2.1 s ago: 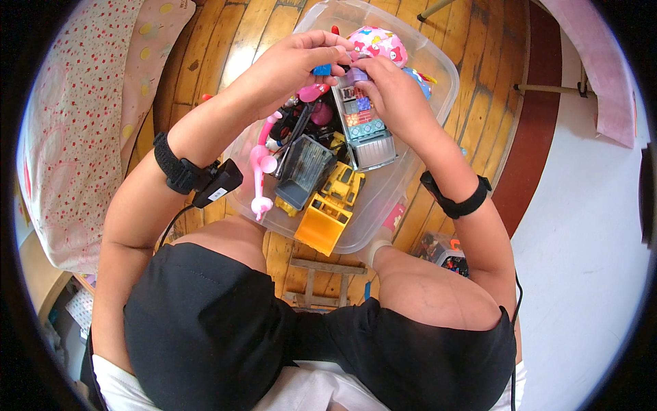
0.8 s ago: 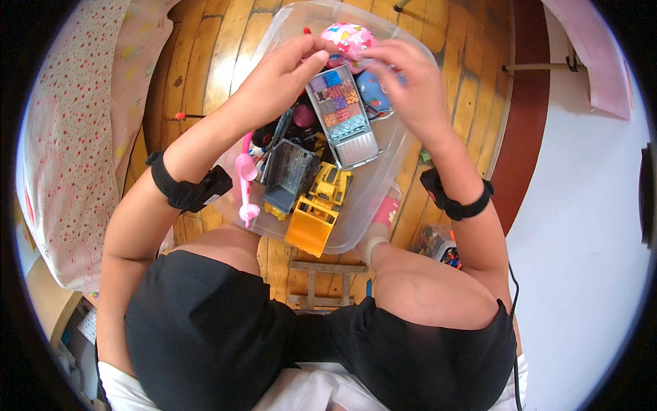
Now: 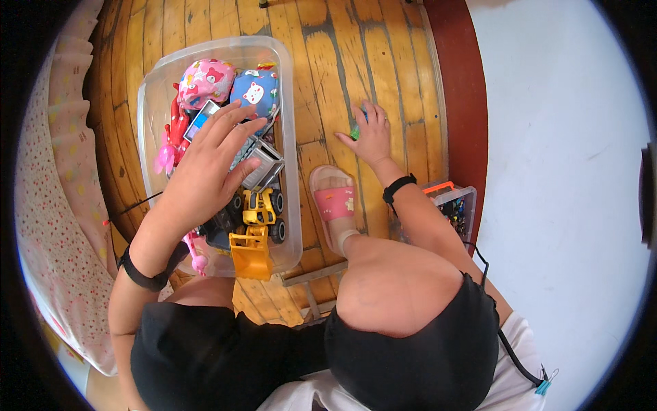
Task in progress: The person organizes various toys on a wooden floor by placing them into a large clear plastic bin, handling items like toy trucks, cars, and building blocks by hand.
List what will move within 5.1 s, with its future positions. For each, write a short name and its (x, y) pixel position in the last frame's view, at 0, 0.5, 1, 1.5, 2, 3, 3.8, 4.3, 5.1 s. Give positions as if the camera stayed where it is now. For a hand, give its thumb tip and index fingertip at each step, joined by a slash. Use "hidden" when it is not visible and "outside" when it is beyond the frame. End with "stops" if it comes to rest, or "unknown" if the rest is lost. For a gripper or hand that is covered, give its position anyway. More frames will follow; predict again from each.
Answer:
handful of patterned cube blocks: (357, 128) (386, 99) (225, 154) (209, 152) (233, 119) (195, 104) (189, 97) (196, 94) (199, 92)
small bunch of blue, green and brown cubes: hidden hidden (349, 119) (349, 119) (349, 102) (350, 76) (223, 148) (224, 148) (231, 150)
left hand: (252, 161)/(263, 122) (225, 133)/(236, 115) (177, 107)/(224, 101) (186, 116)/(206, 119) (226, 134)/(220, 113) (181, 112)/(195, 119) (162, 115)/(178, 116) (168, 113)/(185, 114) (171, 112)/(187, 118)
right hand: (343, 133)/(360, 103) (388, 85)/(385, 91) (196, 189)/(193, 149) (218, 158)/(222, 129) (278, 99)/(284, 94) (340, 92)/(345, 73) (242, 148)/(219, 142) (228, 169)/(216, 131) (241, 168)/(230, 148)

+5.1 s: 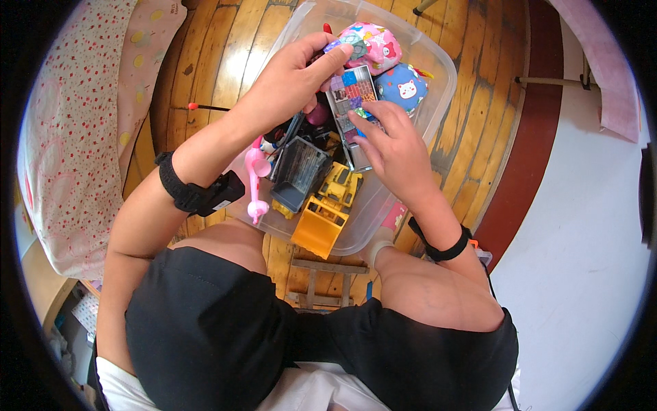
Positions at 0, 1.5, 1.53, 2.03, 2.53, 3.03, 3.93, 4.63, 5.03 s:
handful of patterned cube blocks: (345, 48) (351, 91) (351, 91) (361, 85) (359, 88) (354, 85) (361, 91) (353, 98) (353, 98)
left hand: (347, 51)/(346, 67) (343, 115)/(352, 77) (345, 112)/(353, 74) (363, 102)/(366, 72) (343, 97)/(349, 76) (342, 85)/(351, 66) (332, 101)/(339, 91) (282, 38)/(282, 9) (238, 110)/(248, 108)
right hand: (357, 143)/(359, 118) (371, 107)/(369, 85) (370, 105)/(369, 82) (369, 108)/(367, 84) (375, 94)/(371, 77) (376, 96)/(372, 83) (373, 100)/(368, 79) (444, 97)/(463, 89) (402, 151)/(406, 154)

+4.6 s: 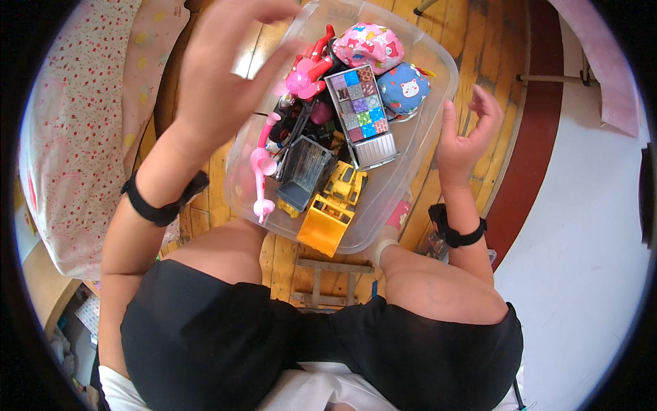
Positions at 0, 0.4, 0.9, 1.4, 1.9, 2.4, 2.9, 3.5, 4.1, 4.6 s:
large clear plastic toy bin: (339, 128) (337, 128) (338, 132) (352, 128) (348, 132) (357, 123) stops
folding stool with blue woven seat: (334, 285) (334, 285) (334, 285) (334, 285) (334, 285) (334, 285) (334, 285) (334, 285) (334, 285) (188, 262)
left hand: (290, 39)/(289, 11) (245, 110)/(255, 108) (255, 93)/(263, 102) (272, 108)/(284, 108) (278, 122)/(292, 125) (159, 16)/outside unknown
right hand: (446, 96)/(465, 88) (407, 150)/(410, 153) (408, 150)/(416, 130) (417, 165)/(438, 156) (388, 165)/(419, 157) (213, 98)/(246, 54) unknown

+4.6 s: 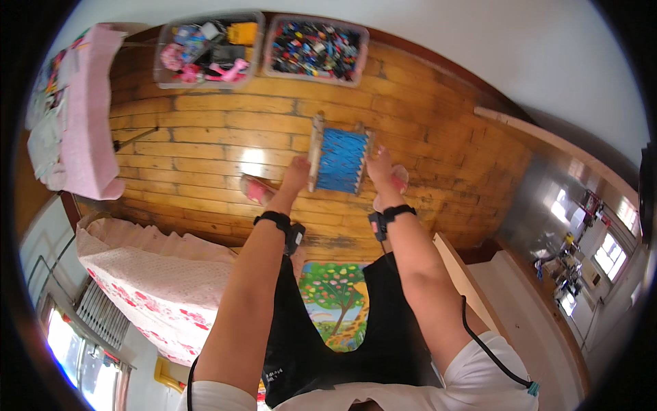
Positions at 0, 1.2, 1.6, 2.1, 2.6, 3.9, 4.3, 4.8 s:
folding stool with blue woven seat: (340, 159) (390, 70) stops
left hand: (309, 160)/(305, 155) (363, 138)/(363, 132) (320, 159)/(319, 137) unknown
right hand: (365, 153)/(380, 145) (397, 90)/(389, 94) (327, 127)/(320, 137) unknown

